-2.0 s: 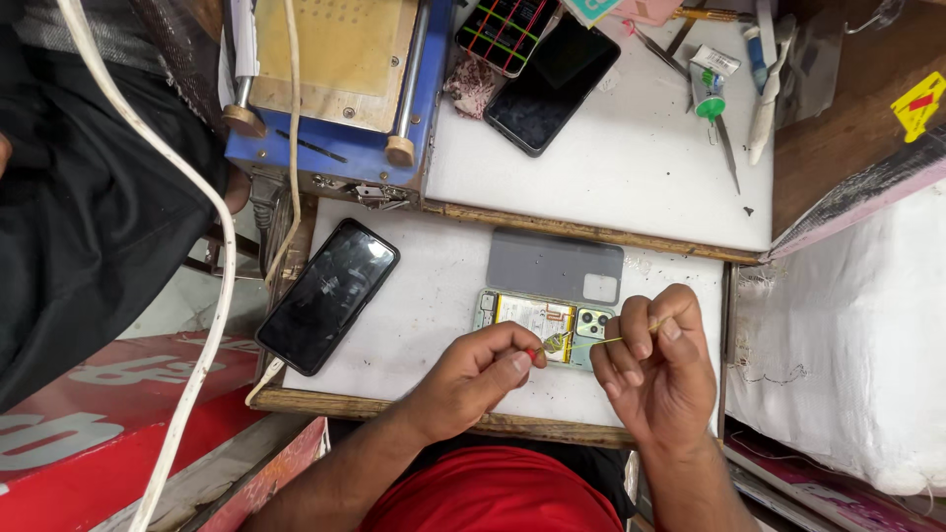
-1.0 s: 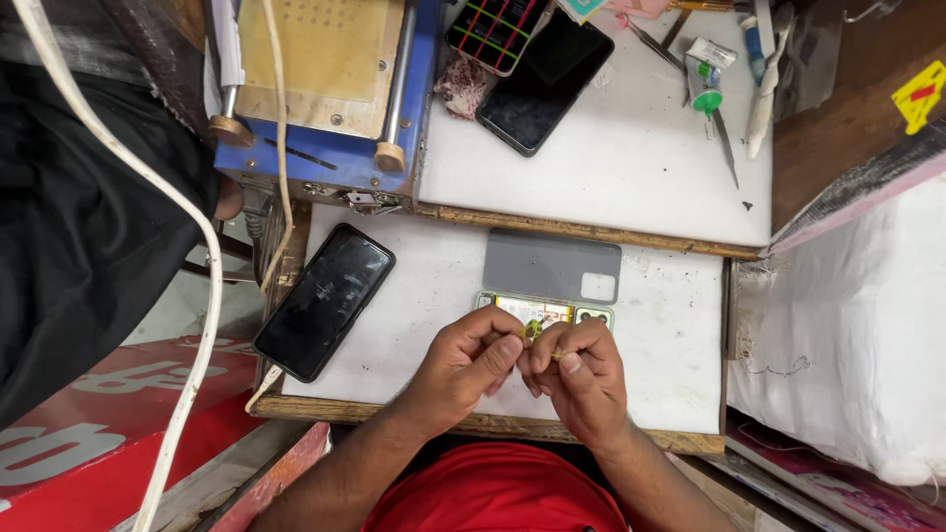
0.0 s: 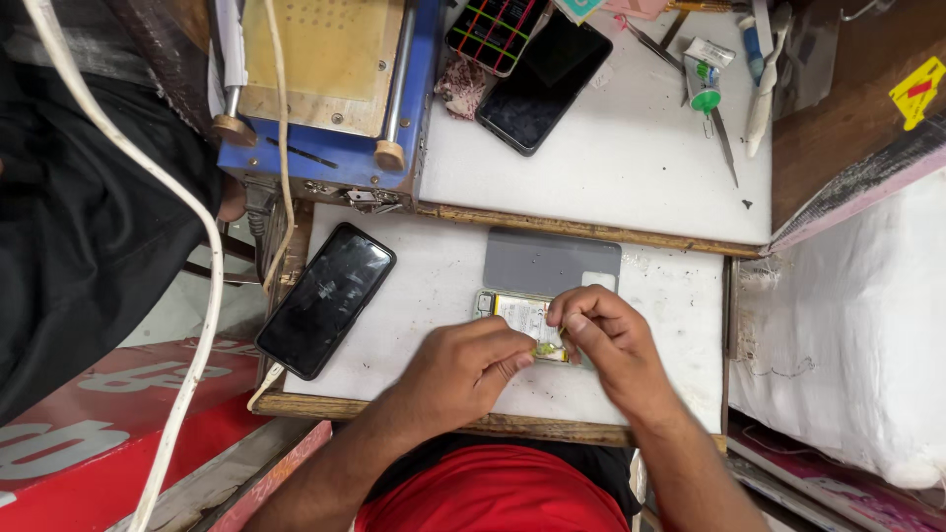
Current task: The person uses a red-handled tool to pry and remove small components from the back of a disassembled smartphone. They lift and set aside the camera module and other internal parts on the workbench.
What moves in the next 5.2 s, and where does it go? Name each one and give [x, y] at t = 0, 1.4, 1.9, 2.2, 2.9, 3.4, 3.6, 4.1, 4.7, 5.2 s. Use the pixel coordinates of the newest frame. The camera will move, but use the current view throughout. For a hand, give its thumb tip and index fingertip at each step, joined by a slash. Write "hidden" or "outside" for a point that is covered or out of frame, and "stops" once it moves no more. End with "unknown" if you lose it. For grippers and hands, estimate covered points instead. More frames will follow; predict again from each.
red-handled screwdriver: [529, 353] [505, 385] [530, 341] [517, 341] [523, 337] hidden hidden hidden [531, 351] [541, 355]
yellow rubber band: [547, 347] [550, 337] [547, 327] [547, 326] [536, 329] [534, 330] [533, 325] [546, 328] [556, 342] [569, 346]
left hand: [527, 358]/[527, 353] [521, 344]/[535, 336] [533, 345]/[527, 337] [536, 347]/[529, 330] [523, 335]/[513, 328] [517, 349]/[519, 336] [526, 359]/[527, 338] [531, 350]/[531, 334] [518, 331]/[517, 330] [547, 368]/[546, 344]
right hand: [569, 316]/[563, 321] [545, 354]/[545, 349] [547, 347]/[545, 346] [542, 344]/[545, 336] [538, 347]/[539, 340] [547, 340]/[536, 342] [537, 346]/[524, 338] [538, 349]/[540, 344] [545, 355]/[555, 351] [564, 361]/[573, 359]

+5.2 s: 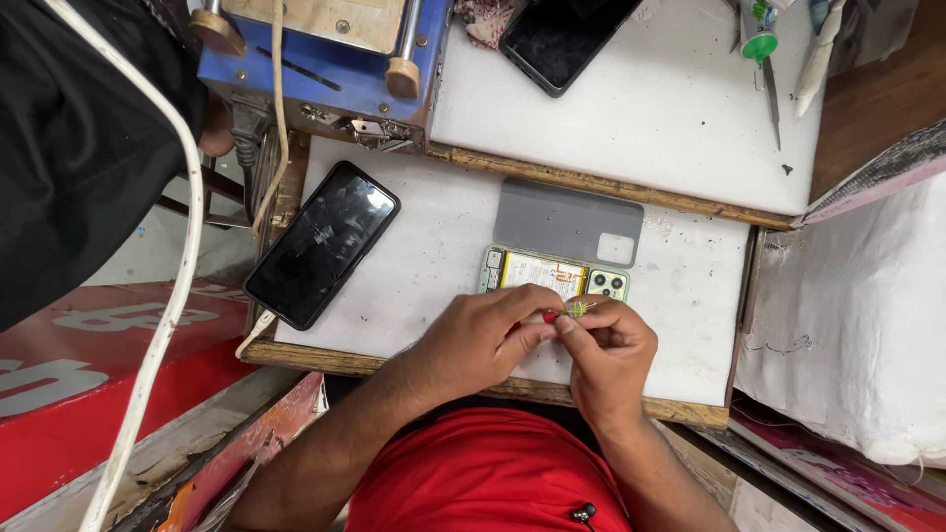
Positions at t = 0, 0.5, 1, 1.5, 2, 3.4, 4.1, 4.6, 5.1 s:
red-handled screwdriver: [547, 316] hidden hidden hidden hidden [554, 341] hidden hidden hidden
yellow rubber band: [575, 309] [576, 292] [561, 305] [548, 308] hidden [570, 335] [562, 319] hidden hidden
left hand: [552, 330]/[553, 305] [561, 311]/[560, 291] [548, 301]/[531, 303] [533, 312]/[526, 301] [542, 340]/[530, 330] [558, 344]/[559, 318] [540, 325]/[538, 320] [563, 327]/[564, 314] [567, 313]/[563, 306]
right hand: [566, 323]/[576, 321] [572, 316]/[572, 306] [564, 308]/[568, 311] [547, 325]/[558, 317] [553, 345]/[569, 344] [572, 345]/[570, 325] [574, 350]/[568, 319] [584, 322]/[576, 308] [551, 335]/[557, 321]

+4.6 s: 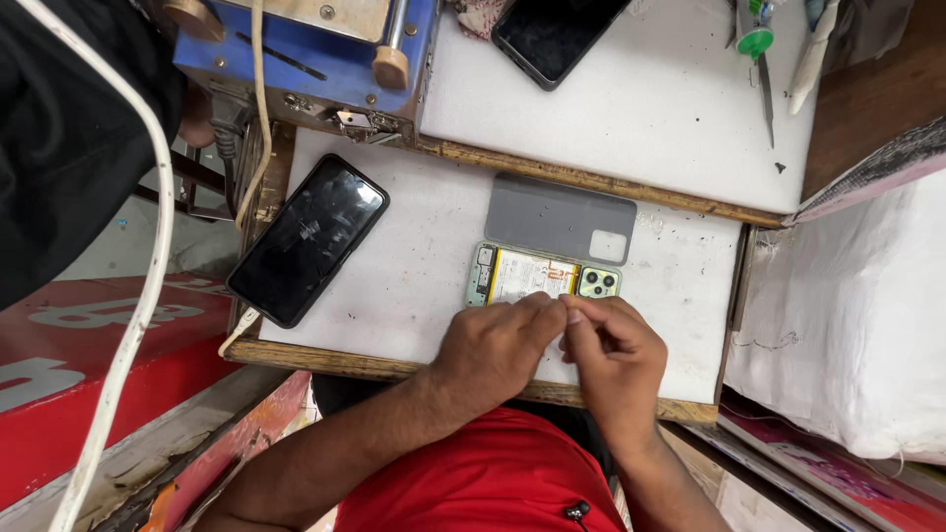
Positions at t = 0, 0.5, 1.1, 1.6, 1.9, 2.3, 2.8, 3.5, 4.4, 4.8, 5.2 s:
red-handled screwdriver: hidden hidden [532, 337] [545, 315] [565, 320] [549, 312] [560, 309] [561, 371] [531, 303] [474, 270] [500, 310]
yellow rubber band: hidden hidden [583, 324] [577, 309] [584, 319] [577, 320] [577, 304] [580, 364] [546, 298] [490, 264] [513, 298]
left hand: [553, 321]/[554, 309] [557, 307]/[554, 300] [563, 345]/[556, 319] [556, 322]/[549, 306] [565, 327]/[559, 311] [558, 316]/[551, 303] [561, 317]/[552, 310] [559, 375]/[552, 374] [527, 307]/[555, 288] [466, 271]/[502, 264] [498, 323]/[525, 273]
right hand: [574, 317]/[566, 302] [541, 330]/[547, 315] [563, 340]/[575, 337] [575, 338]/[585, 331] [575, 339]/[582, 334] [582, 348]/[586, 342] [628, 346]/[625, 342] [630, 303]/[627, 312] [585, 368]/[582, 365] [704, 342]/[698, 345] [839, 343]/[851, 310]

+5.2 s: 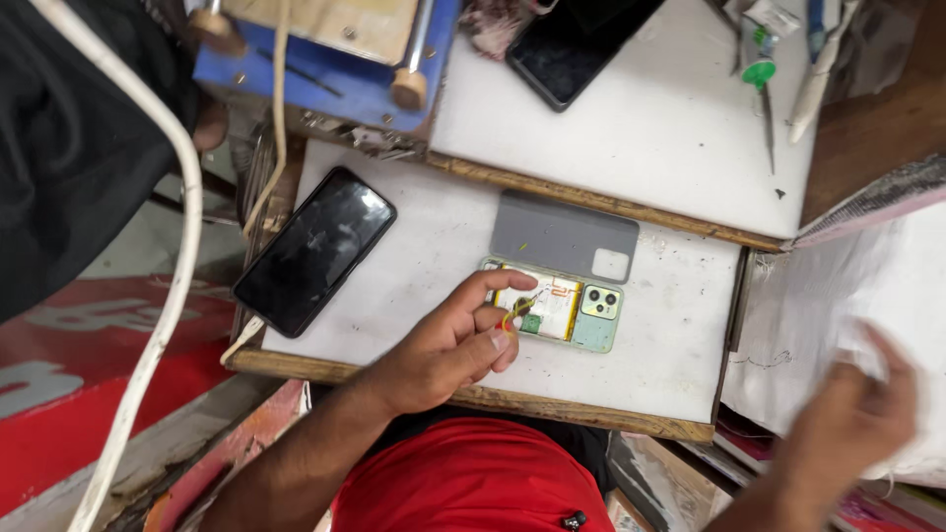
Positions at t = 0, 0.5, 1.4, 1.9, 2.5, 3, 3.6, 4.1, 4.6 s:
red-handled screwdriver: [503, 324] [510, 341] [462, 345] [461, 318] [449, 283] [452, 283] [488, 243] [496, 217] [544, 309]
yellow rubber band: [516, 312] [548, 332] [524, 361] [528, 337] [497, 315] [539, 322] hidden hidden hidden
left hand: [500, 337]/[528, 287] [528, 352]/[531, 291] [475, 360]/[472, 339] [467, 330]/[466, 312] [465, 288]/[434, 237] [466, 287]/[433, 234] [506, 254]/[494, 204] [513, 235]/[506, 181] [558, 328]/[565, 278]
right hand: [835, 365]/[846, 332] [539, 337]/[527, 319] [529, 372]/[524, 376] [535, 374]/[536, 371] [565, 344]/[568, 320] [536, 347]/[535, 340] [720, 318]/[713, 309] [616, 321]/[607, 306] [595, 319]/[592, 304]

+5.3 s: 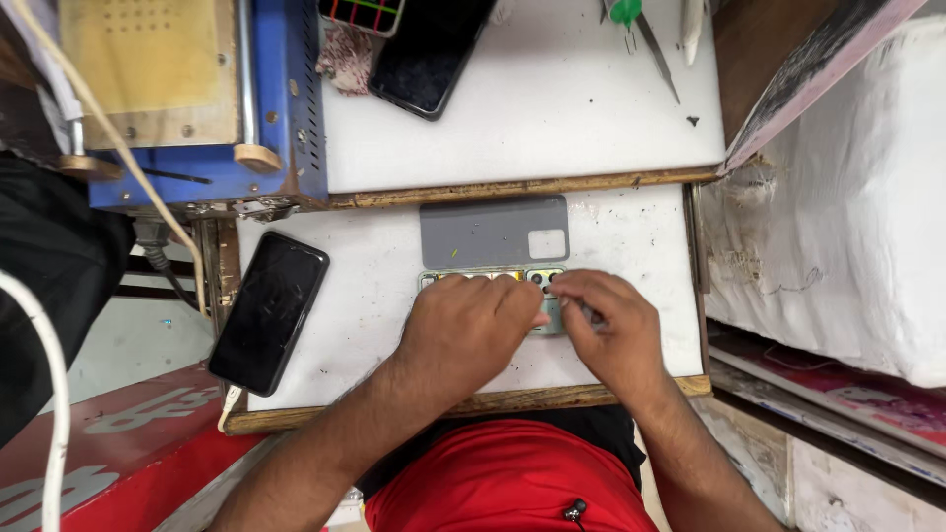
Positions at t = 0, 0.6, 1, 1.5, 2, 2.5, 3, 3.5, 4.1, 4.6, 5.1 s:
red-handled screwdriver: hidden hidden hidden [502, 296] [387, 294] [387, 296] [380, 279] [454, 296] [253, 247] [510, 321] hidden
left hand: [535, 321]/[525, 302] [542, 311]/[548, 286] [539, 311]/[539, 291] [524, 304]/[508, 274] [413, 292]/[382, 272] [415, 289]/[383, 272] [405, 276]/[373, 249] [434, 294]/[435, 291] [291, 243]/[264, 217] [528, 334]/[521, 298] [546, 351]/[551, 338]
right hand: [567, 300]/[557, 282] [552, 315]/[552, 293] [548, 319]/[545, 295] [544, 315]/[538, 297] [553, 326]/[541, 310] [551, 330]/[548, 313] [562, 323]/[548, 305] [570, 324]/[556, 308] [578, 318]/[570, 298] [578, 320]/[558, 302] [578, 317]/[565, 304]

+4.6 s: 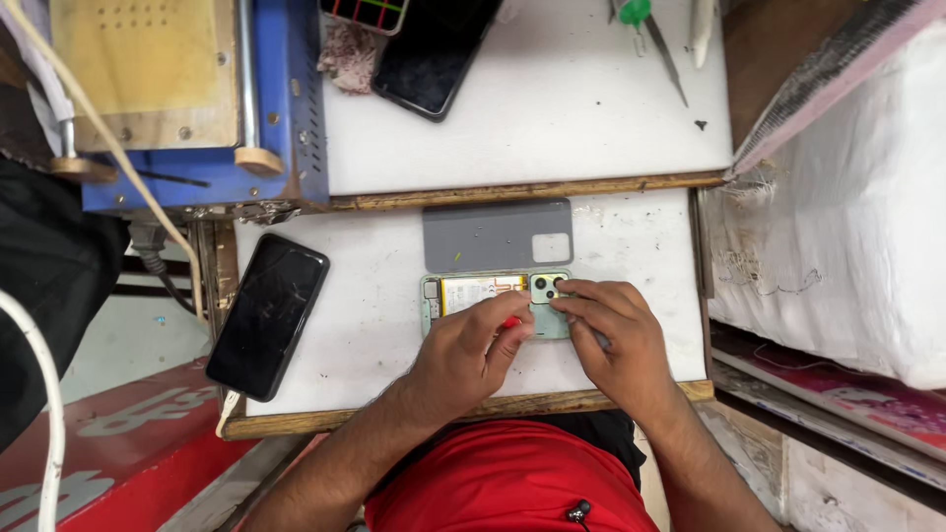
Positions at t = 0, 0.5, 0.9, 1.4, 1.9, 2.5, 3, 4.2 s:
red-handled screwdriver: [511, 322] hidden hidden hidden hidden hidden hidden [387, 309]
left hand: [529, 335]/[523, 299] [547, 352]/[553, 340] [532, 337]/[553, 328] [532, 348]/[551, 330] [533, 340]/[535, 319] [539, 335]/[563, 328] [545, 346]/[567, 337] [416, 302]/[384, 291]
right hand: [579, 320]/[560, 302] [579, 317]/[566, 305] [574, 318]/[561, 299] [533, 340]/[532, 321] [565, 324]/[547, 294] [560, 341]/[557, 314] [566, 341]/[562, 319] [562, 336]/[561, 327]

